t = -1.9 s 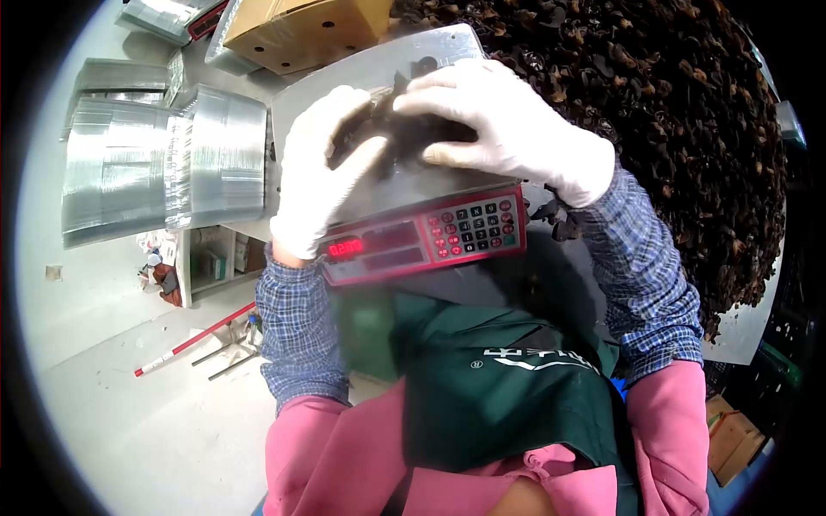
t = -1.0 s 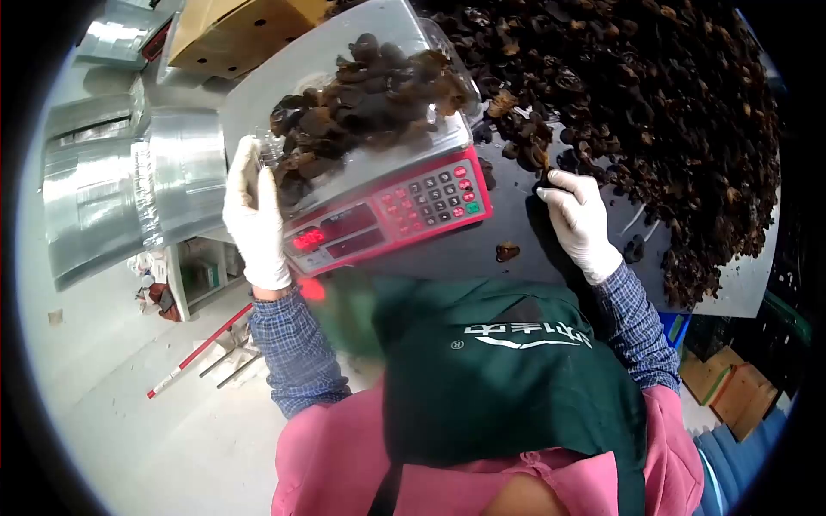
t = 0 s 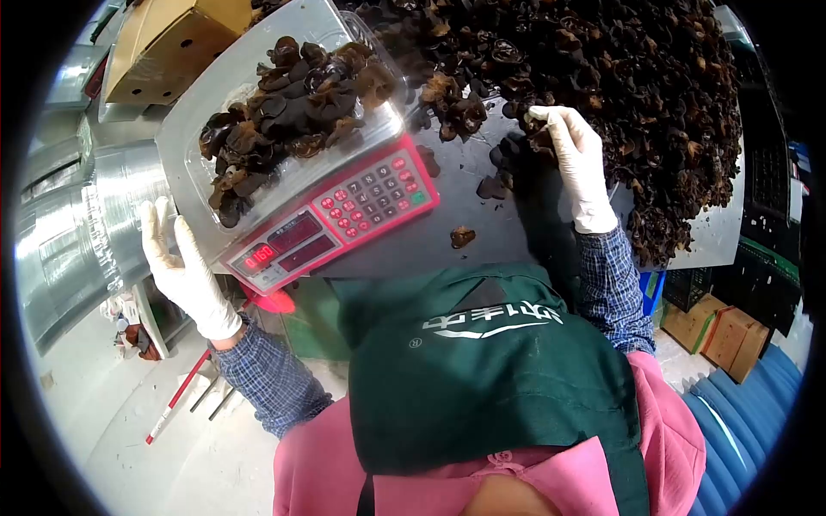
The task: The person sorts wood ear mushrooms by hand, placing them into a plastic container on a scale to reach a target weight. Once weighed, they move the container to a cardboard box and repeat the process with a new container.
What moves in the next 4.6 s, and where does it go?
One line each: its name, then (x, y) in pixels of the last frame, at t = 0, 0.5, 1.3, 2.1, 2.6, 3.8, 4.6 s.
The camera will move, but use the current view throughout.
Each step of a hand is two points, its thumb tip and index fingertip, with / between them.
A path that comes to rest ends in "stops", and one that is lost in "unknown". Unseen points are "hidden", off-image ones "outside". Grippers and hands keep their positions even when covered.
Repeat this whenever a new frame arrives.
clear plastic container of wood ear mushrooms: (294, 124) (294, 124) (275, 125) (279, 125) (274, 126) (290, 123) (290, 123)
left hand: (177, 221)/(150, 203) (178, 233)/(143, 216) (204, 171)/(186, 143) (214, 174)/(176, 139) (206, 190)/(171, 162) (164, 237)/(147, 211) (192, 191)/(166, 161)
right hand: (545, 116)/(532, 113) (506, 148)/(508, 137) (182, 115)/(182, 88) (243, 89)/(222, 66) (263, 71)/(258, 57) (368, 27)/(361, 13) (480, 145)/(462, 118)

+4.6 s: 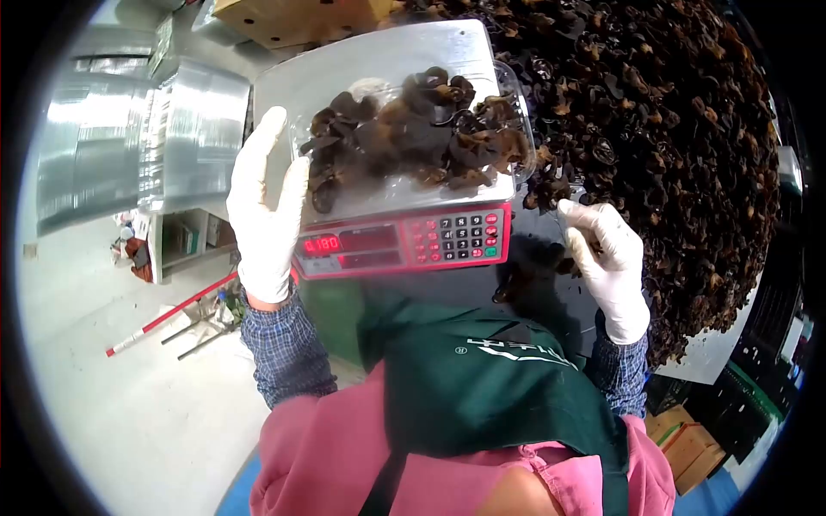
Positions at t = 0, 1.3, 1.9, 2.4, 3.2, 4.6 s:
clear plastic container of wood ear mushrooms: (410, 135) (413, 143) (397, 209) (400, 208) (395, 207) outside
left hand: (294, 160)/(279, 117) (298, 193)/(295, 171) (288, 203)/(289, 175) (283, 199)/(284, 176) (278, 205)/(282, 186) outside
right hand: (567, 234)/(564, 209) (540, 152)/(534, 135) (490, 269)/(502, 260) (483, 280)/(493, 265) (484, 267)/(495, 258) outside

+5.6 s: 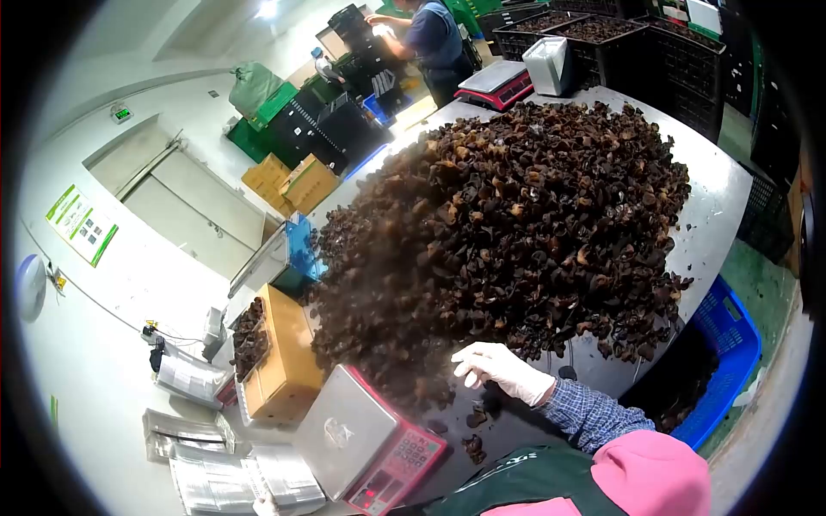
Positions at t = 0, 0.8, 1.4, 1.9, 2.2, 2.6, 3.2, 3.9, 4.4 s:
empty clear plastic container: hidden (275, 474) (334, 436) stops
left hand: (264, 491)/(261, 484) (254, 481)/(252, 483) (353, 472)/(337, 464) (494, 444)/(486, 419) (496, 441)/(483, 413) stops
right hand: (464, 358)/(453, 359) (489, 361)/(480, 363) (477, 384)/(470, 383) (507, 413)/(497, 395) (525, 425)/(515, 405) stops

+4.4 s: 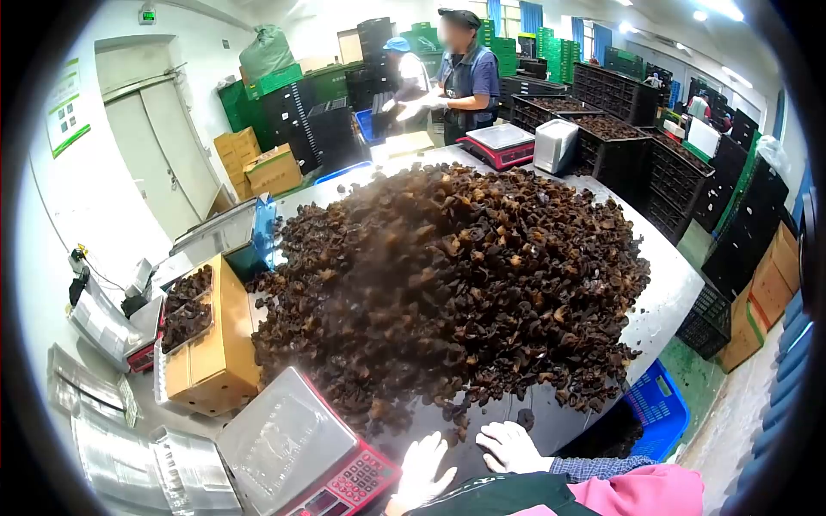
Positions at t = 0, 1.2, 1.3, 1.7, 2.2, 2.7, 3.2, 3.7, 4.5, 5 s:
left hand: (455, 471)/(444, 444) (211, 451)/(184, 420) (209, 455)/(183, 424) (205, 461)/(182, 433) (195, 465)/(174, 439) (189, 472)/(170, 446) (189, 480)/(171, 454) (186, 478)/(170, 452) (184, 478)/(168, 449) (379, 451)/(365, 427)

